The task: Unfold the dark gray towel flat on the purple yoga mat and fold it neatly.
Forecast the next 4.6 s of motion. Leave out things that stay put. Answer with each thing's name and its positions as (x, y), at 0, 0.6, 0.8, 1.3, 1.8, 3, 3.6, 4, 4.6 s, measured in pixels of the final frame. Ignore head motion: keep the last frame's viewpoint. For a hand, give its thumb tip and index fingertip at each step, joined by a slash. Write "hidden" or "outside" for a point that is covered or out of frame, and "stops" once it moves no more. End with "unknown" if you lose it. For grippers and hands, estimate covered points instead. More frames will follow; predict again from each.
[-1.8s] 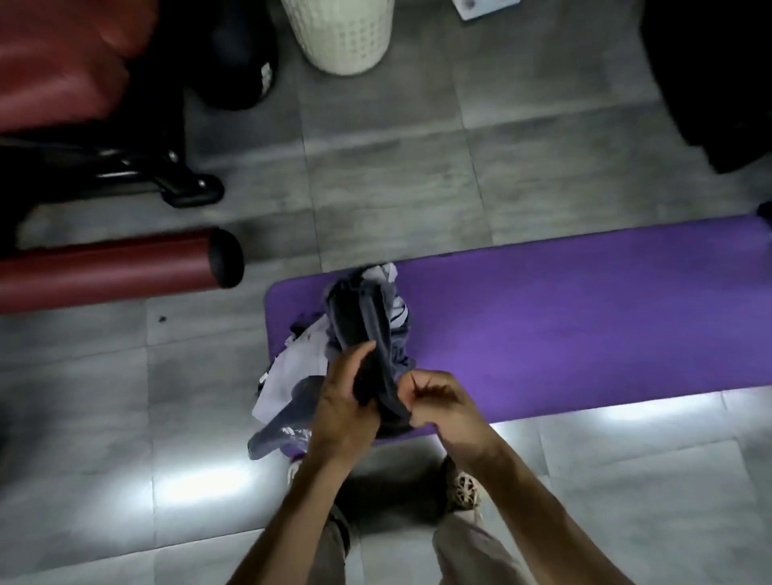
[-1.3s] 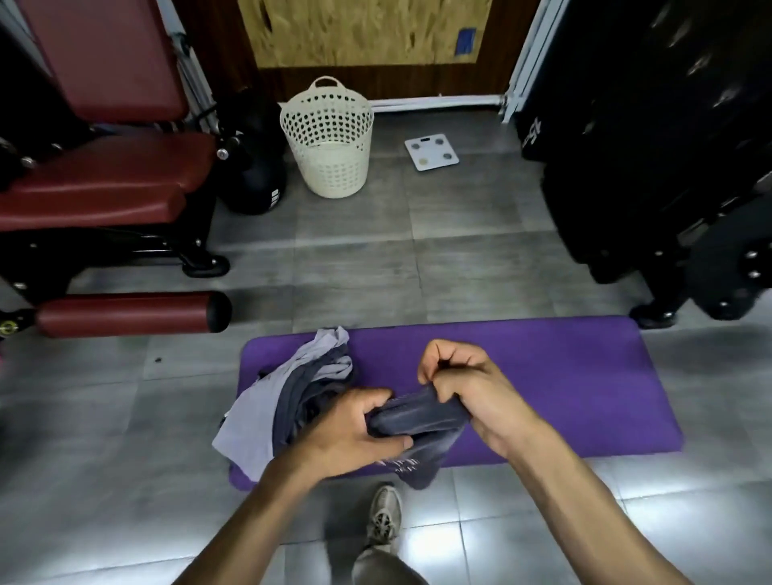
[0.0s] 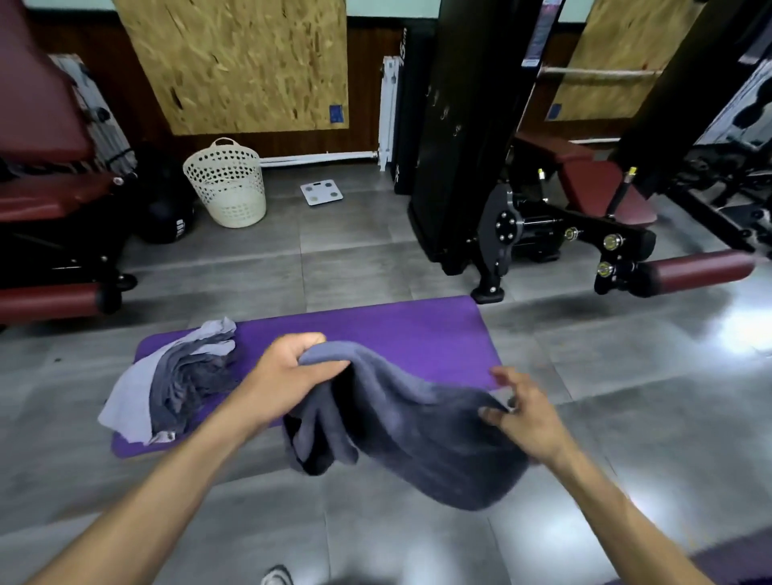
dark gray towel with white logo: (398, 422) (403, 419) (377, 411) (404, 424) (421, 350) (341, 363) (361, 436) (359, 446) (406, 406)
left hand: (347, 363)/(313, 372) (351, 406)/(353, 405) (267, 389)/(313, 368) (367, 536)/(357, 458) (407, 412)/(398, 403) (451, 290)/(450, 352) (369, 349)/(373, 359) (315, 332)/(321, 326) (281, 352)/(280, 364)
right hand: (478, 415)/(485, 373) (457, 361)/(442, 343) (439, 359)/(437, 366) (428, 307)/(400, 327) (469, 246)/(427, 267) (432, 349)/(439, 365) (402, 360)/(402, 380) (441, 444)/(476, 452) (546, 419)/(550, 426)

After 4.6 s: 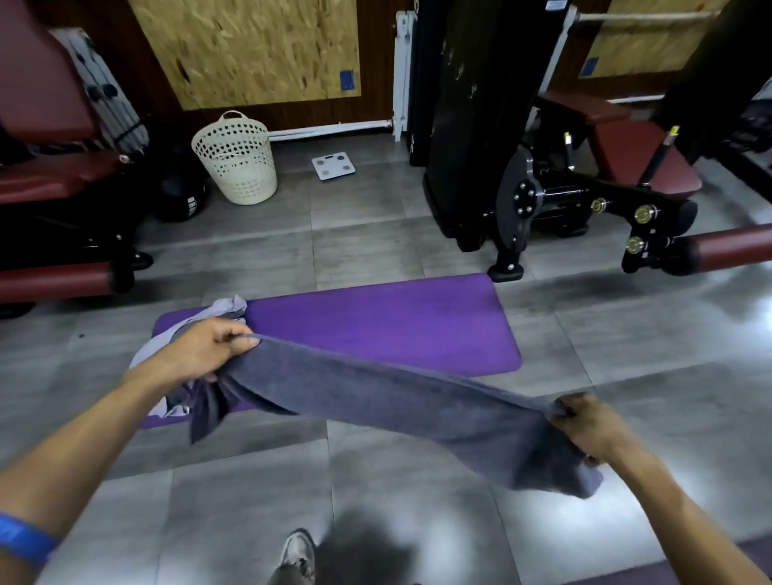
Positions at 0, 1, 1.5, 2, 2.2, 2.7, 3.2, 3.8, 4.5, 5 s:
dark gray towel with white logo: (392, 400) (343, 345) (344, 261) (364, 317) (366, 328) (370, 339) (365, 334) (373, 333) (379, 332) (367, 326)
left hand: (255, 341)/(253, 354) (263, 339)/(250, 340) (280, 276)/(282, 275) (312, 355)/(313, 355) (312, 375)/(315, 373) (322, 377)/(327, 370) (390, 372)/(394, 365) (391, 362)/(393, 340) (352, 342)/(354, 339) (285, 361)/(285, 360)
right hand: (548, 419)/(551, 428) (431, 327)/(432, 318) (417, 259)/(418, 258) (426, 338)/(427, 340) (430, 349)/(429, 349) (444, 351)/(444, 347) (465, 348)/(472, 345) (431, 300)/(439, 291) (415, 342)/(422, 335) (352, 351)/(354, 352)

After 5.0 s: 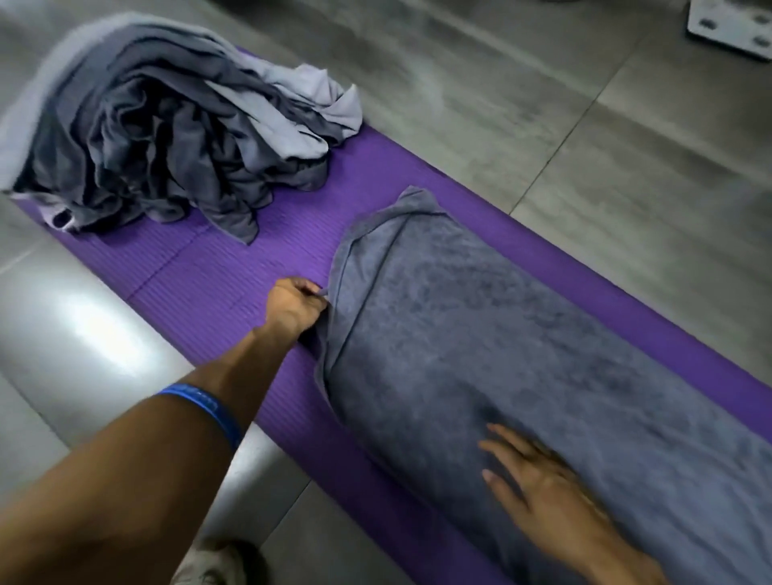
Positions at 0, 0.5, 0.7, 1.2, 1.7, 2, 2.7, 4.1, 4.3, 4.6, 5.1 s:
dark gray towel with white logo: (579, 416) (543, 398) (545, 389) (555, 420) (544, 419) (540, 399) (545, 409) (557, 415) (566, 434) (559, 443) (499, 422)
left hand: (320, 302)/(317, 300) (281, 307)/(272, 296) (345, 277)/(342, 262) (412, 196)/(410, 186) (400, 245)/(407, 216) (302, 344)/(302, 318) (343, 314)/(328, 292) (285, 324)/(274, 322) (269, 329)/(254, 321) (307, 364)/(287, 337) (280, 367)/(268, 348)
right hand: (488, 462)/(484, 450) (457, 350)/(468, 331) (462, 345)/(479, 318) (464, 346)/(479, 317) (462, 346)/(478, 316) (463, 345)/(479, 316) (466, 343)/(482, 315) (458, 349)/(479, 308) (441, 403)/(453, 353) (409, 482)/(405, 443) (403, 243)/(406, 232)

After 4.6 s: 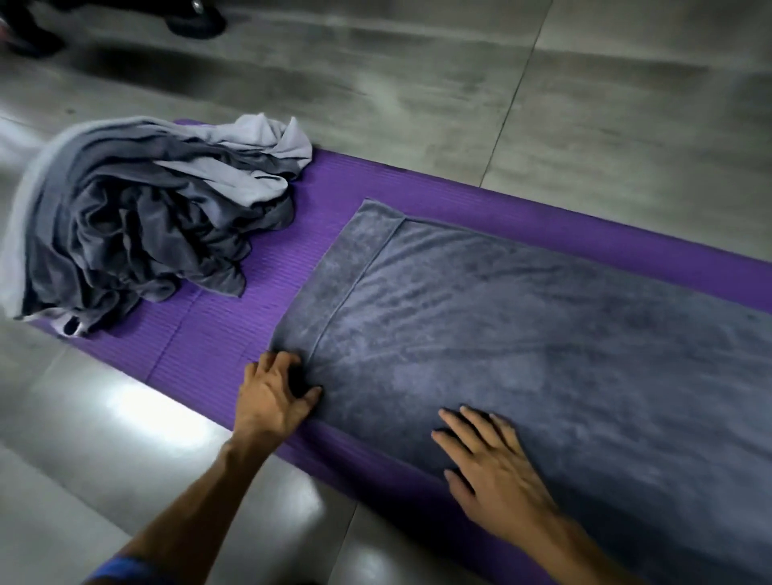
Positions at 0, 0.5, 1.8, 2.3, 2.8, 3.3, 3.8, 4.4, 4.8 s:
dark gray towel with white logo: (591, 398) (524, 394) (557, 384) (563, 388) (563, 388) (563, 388) (563, 388) (563, 388) (586, 401)
left hand: (318, 392)/(295, 371) (296, 402)/(280, 387) (309, 420)/(309, 393) (469, 447)/(458, 434) outside/(663, 514) (617, 560)/(712, 513) (606, 550)/(684, 512) (285, 349)/(262, 335) (318, 346)/(293, 344)
right hand: (449, 479)/(436, 442) (377, 248)/(378, 237) (368, 380)/(364, 341) (531, 554)/(513, 523) outside outside outside (475, 454)/(474, 407) (466, 463)/(471, 406)

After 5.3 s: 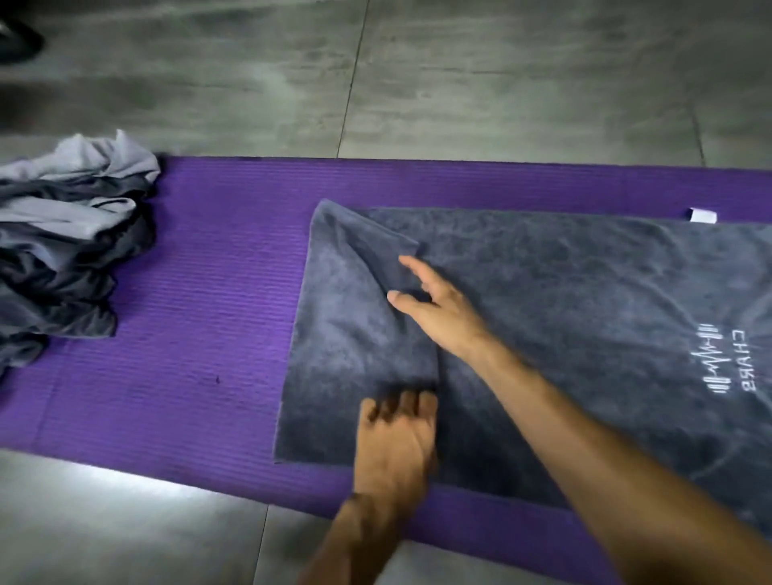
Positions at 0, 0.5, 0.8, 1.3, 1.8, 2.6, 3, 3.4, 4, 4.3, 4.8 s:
dark gray towel with white logo: (543, 356) (506, 362) (504, 378) (534, 365) (557, 358) (516, 325) (518, 330) (457, 323) (425, 355) (431, 360) (479, 366)
left hand: (419, 433)/(420, 409) (423, 474)/(430, 446) (428, 477)/(439, 448) (526, 550)/(537, 502) (580, 541)/(574, 504) (351, 450)/(347, 446) (350, 445)/(331, 448) (268, 458)/(252, 450) (426, 513)/(408, 463) (414, 501)/(410, 470) (647, 544)/(646, 535)
right hand: (388, 300)/(395, 265) (385, 247)/(402, 225) (393, 249)/(404, 231) (475, 232)/(485, 215) (528, 231)/(541, 217) (350, 249)/(366, 214) (349, 268)/(372, 269) (292, 264)/(307, 268) (415, 244)/(413, 239) (404, 236)/(408, 230) (603, 235)/(592, 217)

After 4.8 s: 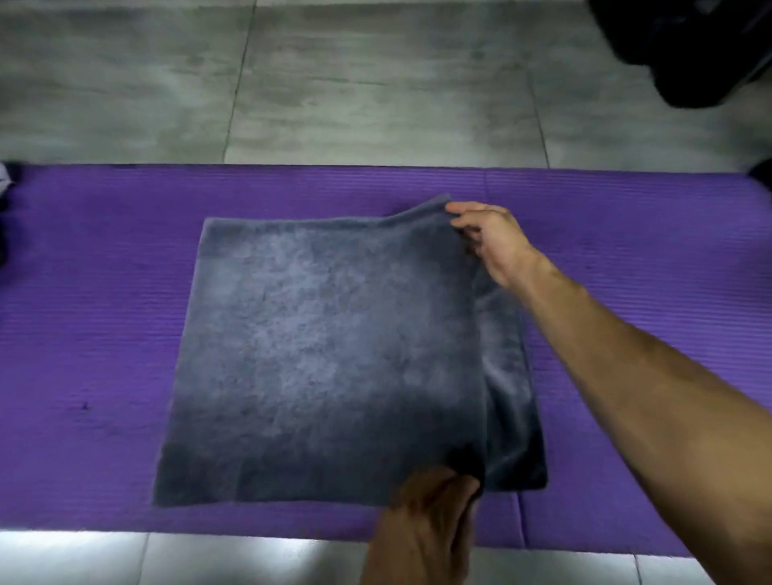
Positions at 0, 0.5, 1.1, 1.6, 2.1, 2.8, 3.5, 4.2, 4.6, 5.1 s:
dark gray towel with white logo: (350, 356) (365, 352) (371, 351) (371, 351) (371, 351) (371, 351) (371, 351) (371, 351) (371, 351) (359, 358)
left hand: (480, 492)/(482, 485) (546, 518)/(549, 493) (367, 327)/(359, 298) (292, 269)/(294, 240) (275, 384)/(266, 346) (235, 482)/(235, 440) (322, 494)/(335, 445) (257, 270)/(241, 239) (218, 451)/(199, 424) (224, 470)/(200, 455)
right hand: (452, 226)/(445, 211) (506, 267)/(487, 227) (425, 287)/(436, 256) (422, 286)/(437, 252) (420, 281)/(437, 249) (438, 444)/(455, 403) (438, 243)/(459, 215) (344, 308)/(359, 270) (335, 316)/(357, 269) (463, 417)/(470, 393)

